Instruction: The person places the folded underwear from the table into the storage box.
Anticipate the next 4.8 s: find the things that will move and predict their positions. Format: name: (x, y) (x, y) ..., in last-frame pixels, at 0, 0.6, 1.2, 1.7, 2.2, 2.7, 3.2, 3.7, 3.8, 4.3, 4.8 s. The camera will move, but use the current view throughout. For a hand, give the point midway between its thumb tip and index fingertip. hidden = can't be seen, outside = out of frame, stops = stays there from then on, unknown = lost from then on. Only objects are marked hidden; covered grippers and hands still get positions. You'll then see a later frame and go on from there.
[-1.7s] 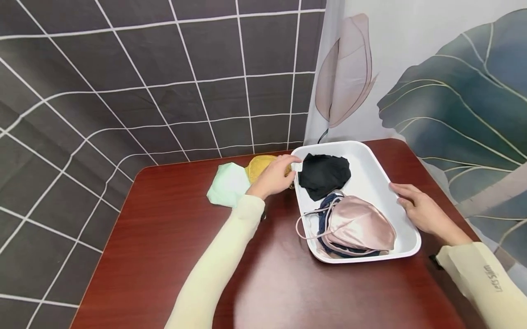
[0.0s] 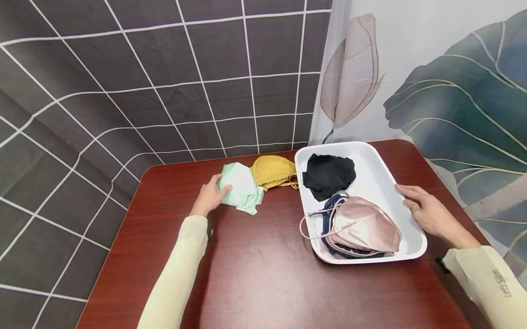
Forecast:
mint green folded underwear: (240, 187) (238, 187) (228, 177) (225, 161) (246, 144) (286, 140) (330, 141) (333, 173) stops
left hand: (228, 180) (227, 180) (213, 169) (209, 155) (229, 145) (271, 139) (319, 143) (326, 168) (325, 169) (307, 166) (274, 170)

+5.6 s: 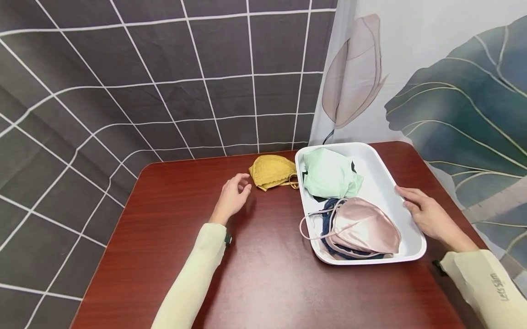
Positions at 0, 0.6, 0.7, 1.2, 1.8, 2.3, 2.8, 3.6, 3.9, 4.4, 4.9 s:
yellow folded bra: (273, 171) (273, 171) (273, 171) (273, 171) (278, 169) (277, 168) (269, 164) (277, 151) (305, 139) (344, 135) (367, 138)
left hand: (253, 181) (254, 174) (254, 173) (262, 168) (263, 164) (265, 162) (258, 158) (257, 143) (272, 136) (322, 138) (351, 141)

